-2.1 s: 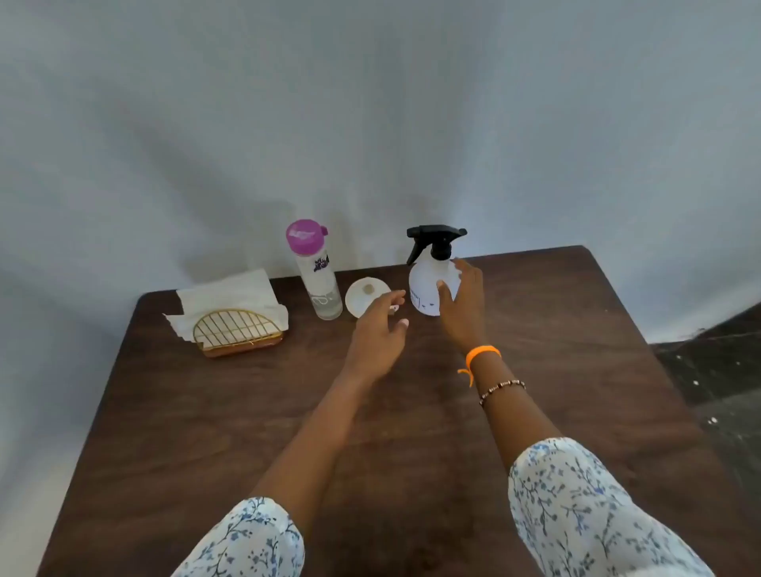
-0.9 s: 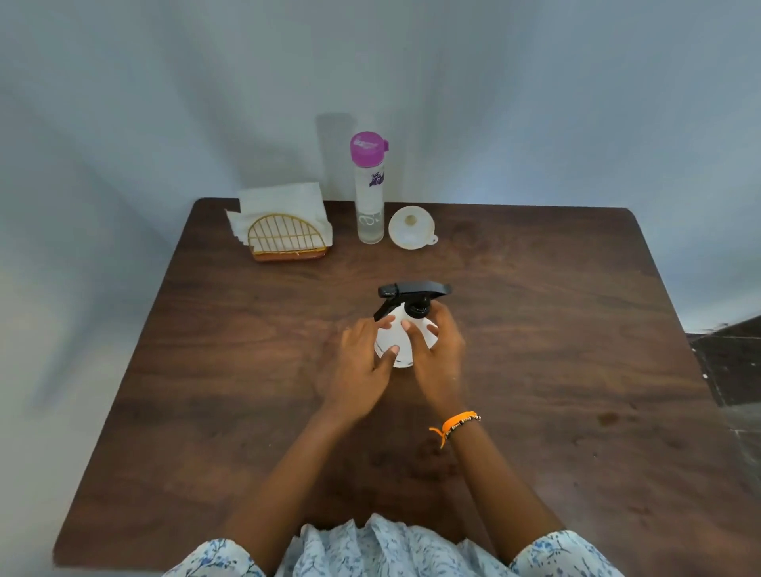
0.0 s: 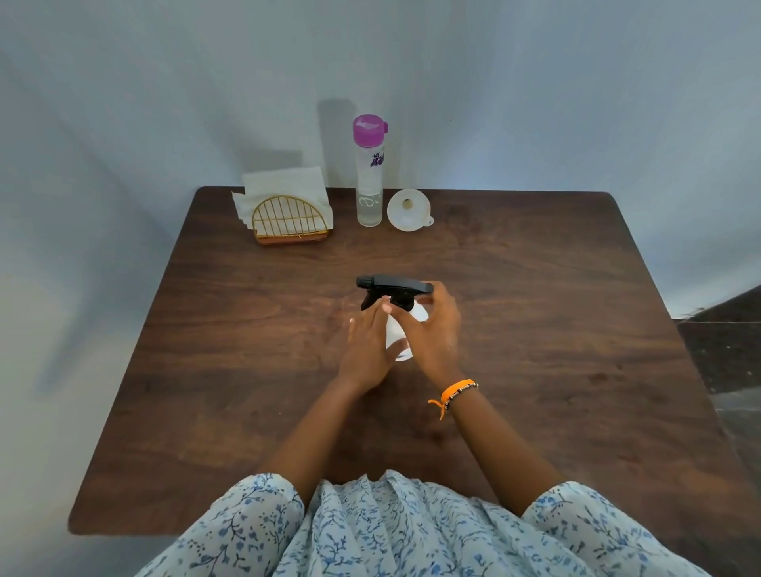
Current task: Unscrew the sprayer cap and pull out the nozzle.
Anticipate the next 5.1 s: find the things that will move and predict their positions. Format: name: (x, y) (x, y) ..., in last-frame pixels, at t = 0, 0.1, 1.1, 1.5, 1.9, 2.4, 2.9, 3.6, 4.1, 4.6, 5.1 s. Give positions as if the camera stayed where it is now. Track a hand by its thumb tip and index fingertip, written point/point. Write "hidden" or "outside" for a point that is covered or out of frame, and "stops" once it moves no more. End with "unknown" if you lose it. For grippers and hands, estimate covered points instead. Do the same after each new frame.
black spray nozzle with tube: (396, 289) (399, 289) (403, 292) (404, 293) (406, 293) (407, 292) (404, 290) (414, 243) (492, 157) (511, 171) (526, 188)
right hand: (383, 302)/(409, 286) (388, 301)/(412, 286) (388, 306)/(408, 280) (394, 328)/(406, 279) (403, 317)/(411, 279) (406, 317)/(408, 276) (399, 312)/(416, 271) (407, 273)/(418, 241) (457, 201)/(476, 173) (469, 206)/(481, 187) (496, 221)/(502, 202)

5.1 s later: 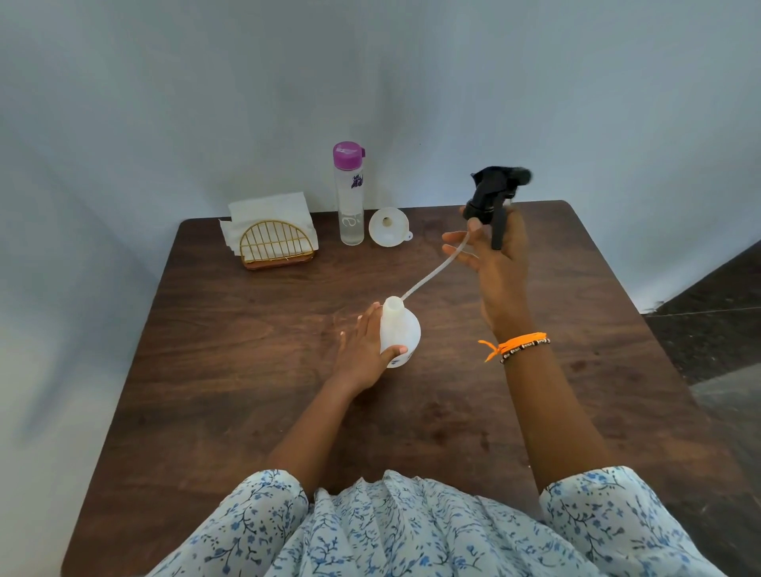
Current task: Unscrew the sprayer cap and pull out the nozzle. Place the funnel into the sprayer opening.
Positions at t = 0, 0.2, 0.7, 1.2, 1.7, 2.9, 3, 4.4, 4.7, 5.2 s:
black spray nozzle with tube: (495, 192) (489, 196) (484, 188) (441, 302) (438, 318) stops
white plastic funnel: (389, 227) (389, 227) (389, 227) (389, 227) (389, 227) (388, 222) (391, 221) (425, 270) (420, 268) (411, 269)
left hand: (405, 344)/(377, 300) (407, 343)/(379, 299) (405, 342)/(378, 300) (405, 342)/(378, 298) (404, 343)/(378, 300) (370, 249)/(377, 240) (370, 250)/(378, 241) (402, 311)/(397, 290) stops
right hand: (472, 222)/(475, 206) (473, 224)/(478, 209) (475, 223)/(487, 205) (437, 319)/(453, 321) (435, 332)/(455, 332) (397, 238)/(397, 227) (401, 234)/(401, 225) (444, 271)/(432, 244) (440, 265)/(429, 242) (433, 260)/(420, 239)

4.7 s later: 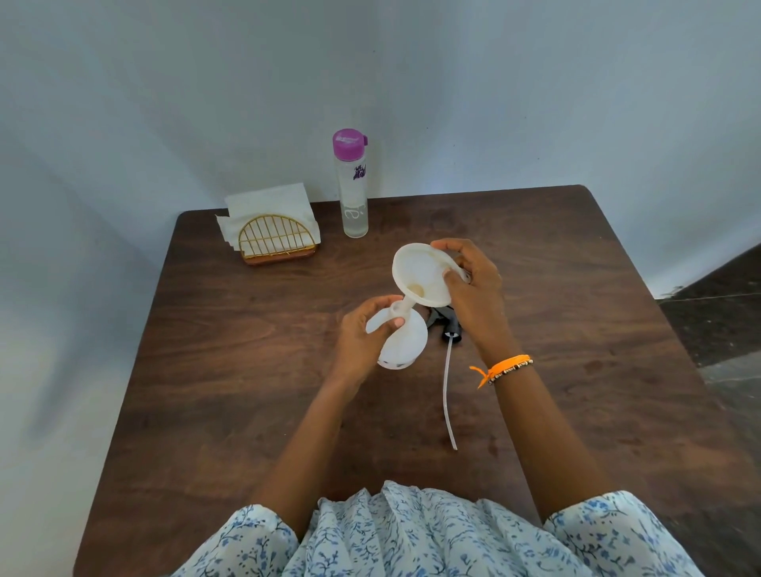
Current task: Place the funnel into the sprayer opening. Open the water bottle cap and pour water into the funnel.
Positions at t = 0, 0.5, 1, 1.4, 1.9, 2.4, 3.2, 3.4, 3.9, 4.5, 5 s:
white plastic funnel: (426, 275) (416, 276) (404, 283) (402, 291) (408, 292) stops
tall clear water bottle: (353, 196) (353, 196) (353, 196) (353, 196) (353, 196) (353, 196) (382, 141) (393, 60) (404, 42) (424, 63) (428, 81)
purple bottle cap: (348, 144) (348, 144) (348, 144) (348, 144) (348, 144) (348, 144) (387, 64) outside outside outside outside
left hand: (406, 313)/(402, 295) (404, 312)/(399, 295) (402, 314)/(398, 294) (399, 314)/(397, 294) (374, 301)/(379, 278) (348, 241)/(343, 216) (362, 185)/(350, 153) (389, 144)/(358, 102) (424, 129)/(375, 70) (454, 152)/(403, 92) (446, 168)/(403, 103)
right hand: (448, 269)/(435, 244) (440, 264)/(426, 241) (428, 268)/(413, 248) (421, 277)/(410, 255) (446, 236)/(428, 233) (356, 195)/(366, 167) (375, 122)/(388, 99) (389, 11)/(395, 4) outside outside outside

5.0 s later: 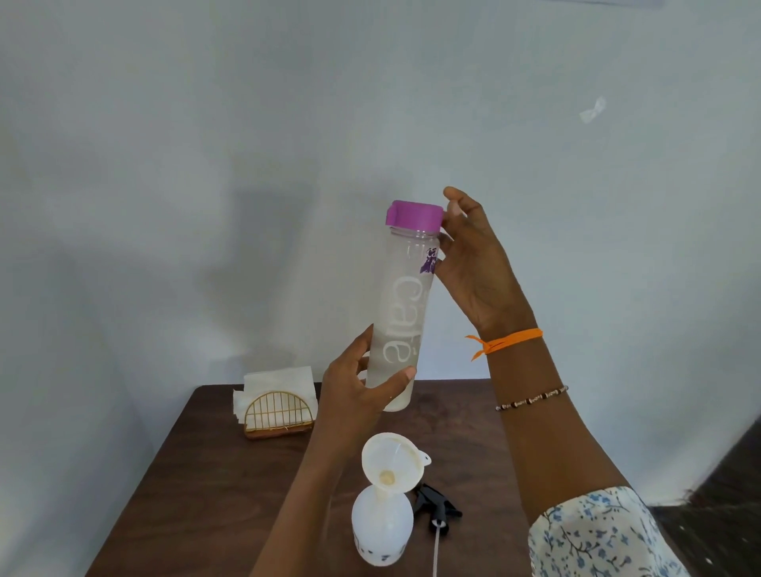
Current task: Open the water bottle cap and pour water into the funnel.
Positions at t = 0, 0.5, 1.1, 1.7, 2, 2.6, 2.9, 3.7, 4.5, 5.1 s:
tall clear water bottle: (402, 314) (401, 316) (403, 315) (403, 319) (401, 318) (401, 317) (408, 316) (408, 339) (409, 346) (429, 357)
purple bottle cap: (415, 217) (414, 219) (416, 215) (415, 221) (414, 222) (423, 226) (434, 210) (459, 438) (473, 545) (469, 548)
left hand: (413, 363)/(387, 325) (413, 365)/(386, 326) (418, 364)/(389, 323) (418, 368)/(393, 327) (415, 369)/(385, 323) (414, 368)/(380, 323) (420, 372)/(388, 327) (421, 397)/(394, 356) (426, 407)/(394, 365) (436, 414)/(409, 370)
right hand: (447, 206)/(441, 193) (444, 200)/(444, 181) (405, 214)/(459, 172) (391, 210)/(445, 179) (418, 215)/(441, 179) (387, 220)/(414, 194) (424, 207)/(416, 200) (457, 430)/(460, 436) (454, 520)/(483, 514) (411, 355)/(428, 334)

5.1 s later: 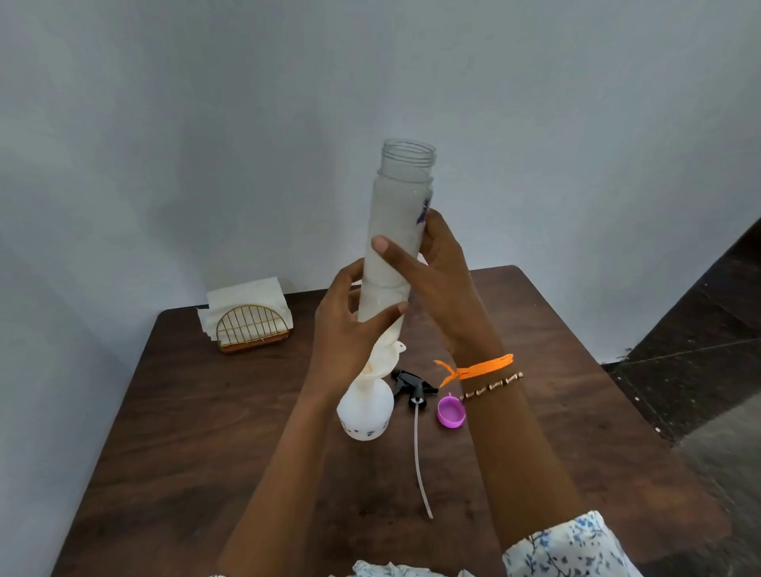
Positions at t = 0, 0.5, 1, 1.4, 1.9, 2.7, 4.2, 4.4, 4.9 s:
white plastic funnel: (379, 359) (368, 353) (368, 352) (364, 355) stops
tall clear water bottle: (395, 242) (423, 275) (430, 359) (434, 370) (442, 362) (442, 355) stops
left hand: (406, 300)/(375, 259) (394, 343)/(371, 287) (390, 369)/(347, 321) (388, 372)/(343, 326) stops
right hand: (374, 238)/(392, 216) (391, 271)/(415, 241) (395, 357)/(412, 309) (400, 372)/(408, 327) (400, 366)/(410, 325) (406, 367)/(404, 323) stops

